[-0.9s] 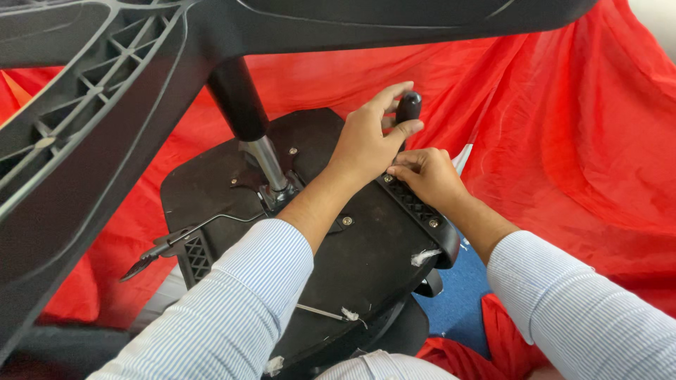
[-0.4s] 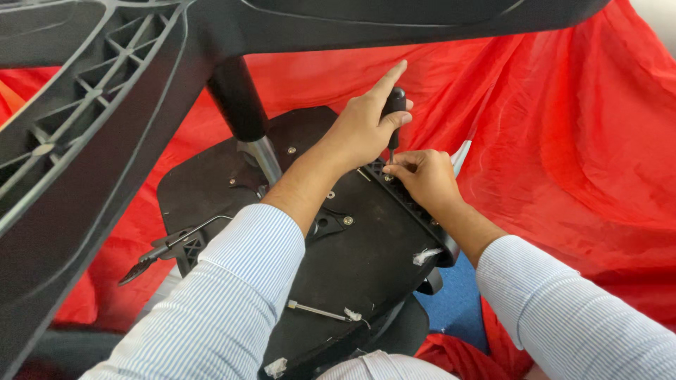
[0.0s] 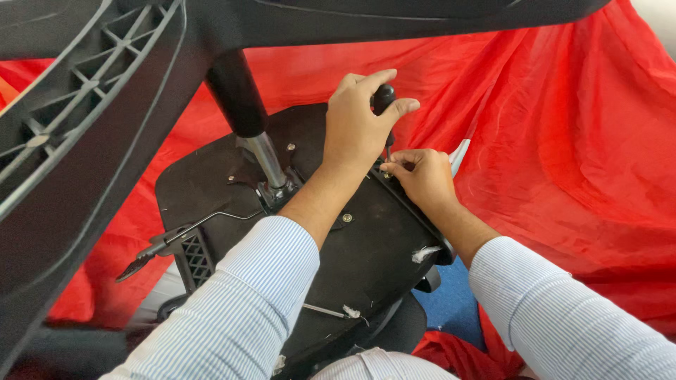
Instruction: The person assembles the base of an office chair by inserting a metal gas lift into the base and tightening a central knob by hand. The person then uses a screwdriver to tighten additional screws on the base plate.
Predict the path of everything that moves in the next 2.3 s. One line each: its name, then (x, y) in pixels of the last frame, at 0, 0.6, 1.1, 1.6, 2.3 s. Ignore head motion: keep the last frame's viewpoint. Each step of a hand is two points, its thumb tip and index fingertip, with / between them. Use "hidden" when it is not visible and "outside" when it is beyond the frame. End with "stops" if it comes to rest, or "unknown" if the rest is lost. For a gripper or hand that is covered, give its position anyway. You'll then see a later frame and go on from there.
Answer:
black-handled screwdriver: (386, 119) (408, 121) (405, 118) (363, 125) (351, 191)
left hand: (416, 107)/(389, 77) (425, 109)/(437, 73) (415, 102)/(421, 78) (353, 106)/(344, 78) (347, 303)/(342, 270)
right hand: (385, 165)/(390, 161) (384, 167)/(394, 166) (383, 167)/(393, 166) (384, 177)/(391, 174) (379, 225)/(384, 212)

